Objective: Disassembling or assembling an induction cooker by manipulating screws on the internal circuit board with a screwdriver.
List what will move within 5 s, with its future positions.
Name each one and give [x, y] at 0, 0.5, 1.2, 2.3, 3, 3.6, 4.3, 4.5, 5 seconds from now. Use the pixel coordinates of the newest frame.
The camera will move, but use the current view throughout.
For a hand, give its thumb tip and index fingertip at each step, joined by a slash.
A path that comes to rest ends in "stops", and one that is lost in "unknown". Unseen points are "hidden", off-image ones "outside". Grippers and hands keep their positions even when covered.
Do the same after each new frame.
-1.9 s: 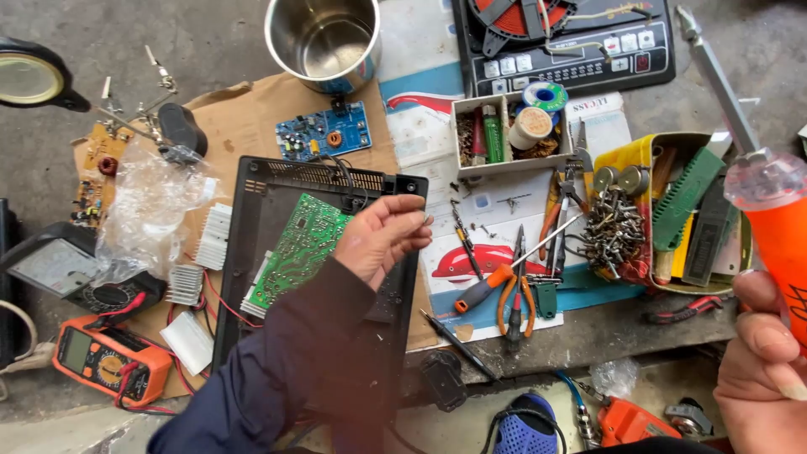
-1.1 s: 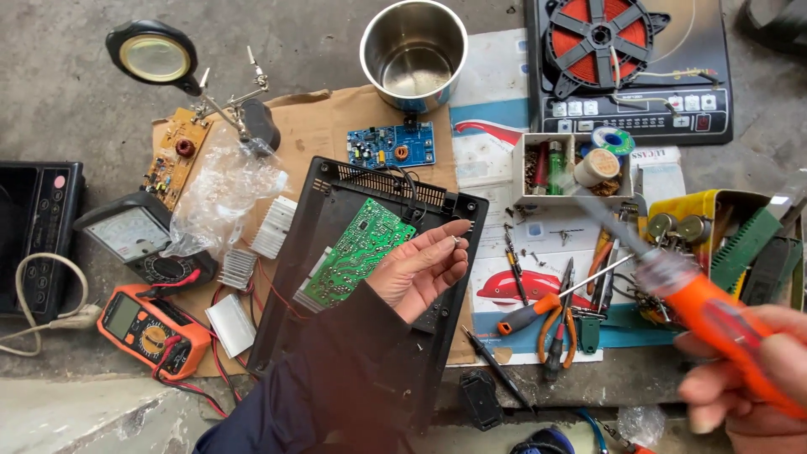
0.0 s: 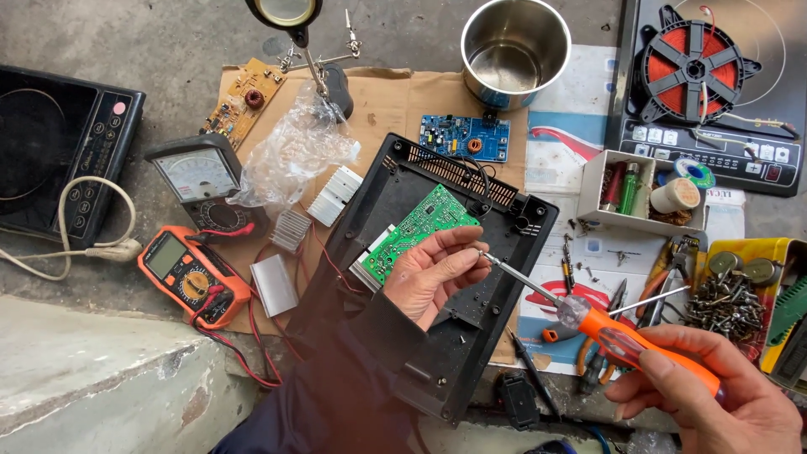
large orange screwdriver with clear handle ends: [598, 325] [598, 328] [546, 343] [448, 356] [447, 250] [434, 254] [418, 244] [411, 239] [397, 215]
green circuit board: [417, 236] [417, 236] [417, 236] [417, 236] [407, 246] [404, 244] [401, 246] [397, 247] [393, 250]
small metal screw: [482, 253] [480, 254] [443, 277] [389, 298] [379, 269] hidden hidden hidden hidden
left hand: [467, 256]/[476, 232] [466, 260]/[475, 229] [426, 278]/[441, 247] [376, 301]/[392, 288] [374, 291]/[381, 267] [370, 294]/[375, 257] [362, 279]/[351, 252] stops
right hand: [650, 361]/[645, 341] [652, 364]/[646, 344] [578, 395]/[591, 360] [395, 326]/[399, 309] [389, 264]/[394, 260] [377, 257]/[381, 252] [371, 259]/[377, 251] [375, 257]/[376, 254] [367, 247]/[375, 248]

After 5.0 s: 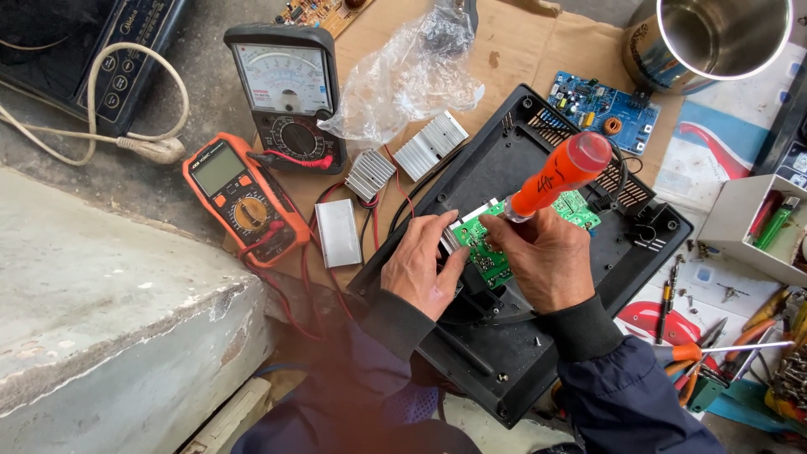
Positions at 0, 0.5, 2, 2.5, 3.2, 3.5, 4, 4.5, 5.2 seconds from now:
large orange screwdriver with clear handle ends: [538, 192] [541, 200] [566, 222] [555, 225] outside outside outside outside outside
green circuit board: [520, 231] [513, 232] [519, 223] [542, 208] [579, 251] stops
left hand: [465, 253]/[453, 214] [498, 289]/[459, 215] [485, 262]/[471, 216] [490, 236]/[492, 232] [584, 255]/[600, 250] [726, 321]/[743, 309] [680, 292]/[690, 288] [678, 271]/[669, 269] [694, 296]/[689, 294]
right hand: [488, 220]/[496, 222] [503, 239]/[492, 226] [496, 238]/[504, 227] [505, 234]/[518, 226] outside outside outside outside outside

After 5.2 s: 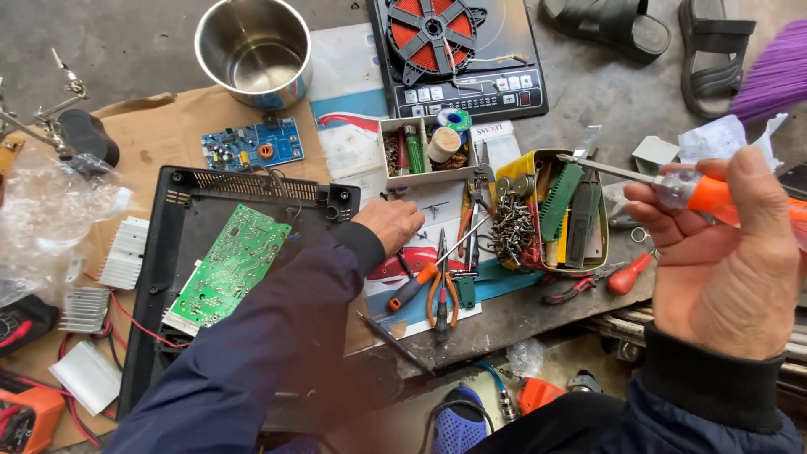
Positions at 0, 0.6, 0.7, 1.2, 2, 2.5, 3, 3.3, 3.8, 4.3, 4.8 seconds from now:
large orange screwdriver with clear handle ends: [712, 195] [597, 224] [585, 232] [584, 241] [582, 235] [581, 238] [579, 236] [583, 237] [572, 242] [569, 241] [573, 250]
small metal screw: [562, 156] hidden hidden hidden hidden hidden hidden hidden hidden hidden [544, 226]
left hand: [412, 223]/[410, 223] [508, 223]/[515, 215] [522, 222]/[528, 212] [530, 236]/[527, 231] [519, 234]/[519, 229] [529, 220]/[529, 218] [523, 215]/[526, 218] [522, 216]/[527, 220] [523, 222]/[519, 212] [521, 230]/[519, 214] [493, 207]/[508, 205]
right hand: [754, 167]/[712, 169] [574, 247]/[573, 240] [557, 245]/[566, 247] [550, 247]/[562, 263] [546, 244]/[557, 259] [546, 246]/[556, 262] [545, 244]/[554, 259] [556, 238]/[563, 241] [545, 231]/[542, 229] [542, 236]/[539, 231] [554, 232]/[545, 232]

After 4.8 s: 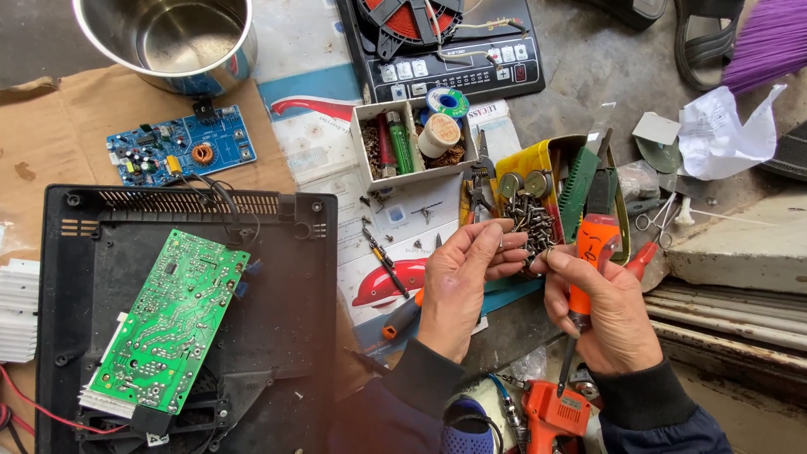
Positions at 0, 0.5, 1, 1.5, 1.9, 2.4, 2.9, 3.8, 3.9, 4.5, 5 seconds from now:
large orange screwdriver with clear handle ends: [585, 280] [579, 290] [671, 383] outside hidden hidden hidden hidden hidden hidden hidden
small metal screw: [501, 245] hidden hidden hidden hidden hidden outside hidden hidden hidden hidden
left hand: [493, 233]/[508, 225] [504, 259]/[505, 238] outside/[659, 448] unknown
right hand: [563, 257]/[550, 255] [554, 270]/[544, 265] [624, 385]/[603, 378] outside unknown

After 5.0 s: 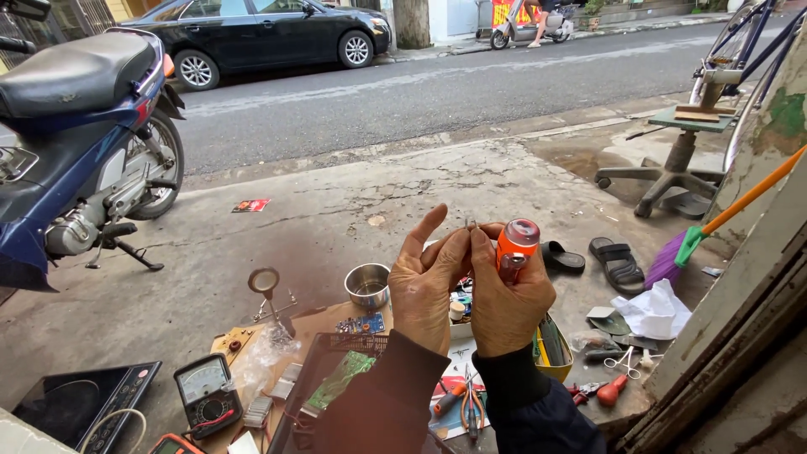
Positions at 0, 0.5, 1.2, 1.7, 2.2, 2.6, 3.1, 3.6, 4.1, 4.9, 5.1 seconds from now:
large orange screwdriver with clear handle ends: [514, 251] [460, 238] [512, 192] [563, 151] [576, 132] [579, 136] [617, 161] [550, 390] [521, 430] [465, 453] [435, 451]
small metal screw: [475, 224] [416, 215] [460, 162] [506, 118] [519, 101] [524, 103] hidden hidden hidden outside outside
small metal screw: [467, 223] [409, 215] [452, 161] [498, 119] [508, 102] [511, 104] [506, 144] hidden hidden hidden hidden
left hand: [462, 239]/[440, 212] [407, 232]/[375, 204] [450, 186]/[410, 149] [500, 139]/[454, 104] [512, 123]/[464, 92] [514, 126]/[468, 95] [505, 157]/[475, 126] [460, 390]/[460, 389] [476, 406]/[480, 404] outside outside
right hand: [475, 235]/[485, 228] [419, 229]/[429, 220] [460, 179]/[471, 171] [505, 139]/[517, 129] [522, 122]/[532, 112] [528, 122]/[538, 111] [558, 151]/[563, 143] [530, 373]/[529, 368] [497, 419]/[497, 416] [476, 423]/[468, 419] [444, 441]/[461, 410]

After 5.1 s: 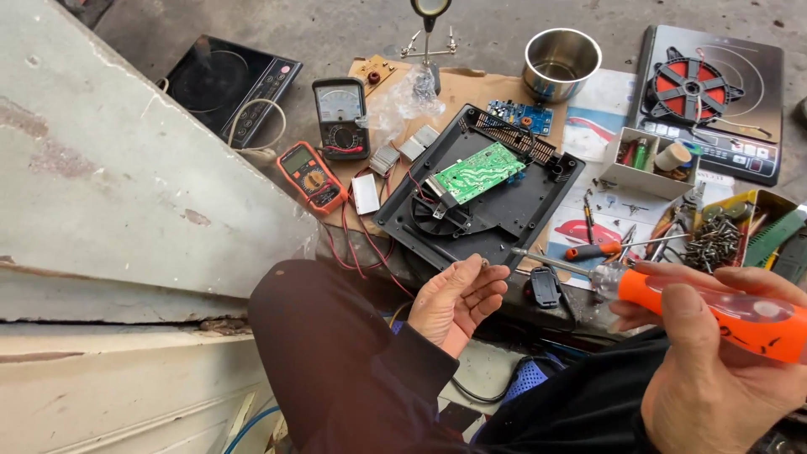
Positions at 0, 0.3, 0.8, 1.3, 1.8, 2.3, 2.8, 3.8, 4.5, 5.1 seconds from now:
large orange screwdriver with clear handle ends: [649, 293] [608, 295] [601, 292] [600, 292] [587, 290] [569, 300] [545, 310] [568, 210] [536, 212] [533, 211]
green circuit board: [477, 174] [477, 174] [477, 174] [477, 174] [477, 174] [477, 174] [477, 174] [477, 174] [469, 192] [470, 197]
small metal screw: [484, 261] [480, 267] [476, 267] [471, 264] [470, 265] [462, 264] [456, 255] [483, 182] [464, 193] [467, 194]
left hand: [470, 264]/[482, 266] [461, 266]/[474, 263] [457, 268]/[470, 266] [454, 266]/[467, 266] [452, 265]/[465, 266] [444, 260]/[458, 261] [433, 258]/[466, 247] [393, 194]/[397, 186] [437, 209]/[416, 206] [451, 226]/[422, 210]
right hand: [680, 291]/[744, 272] [635, 294]/[681, 270] [630, 286]/[670, 270] [627, 293]/[670, 277] [616, 290]/[653, 271] [589, 312]/[618, 296] [571, 311]/[562, 309] [606, 213]/[612, 208] [563, 208]/[575, 207] [561, 207]/[574, 206]

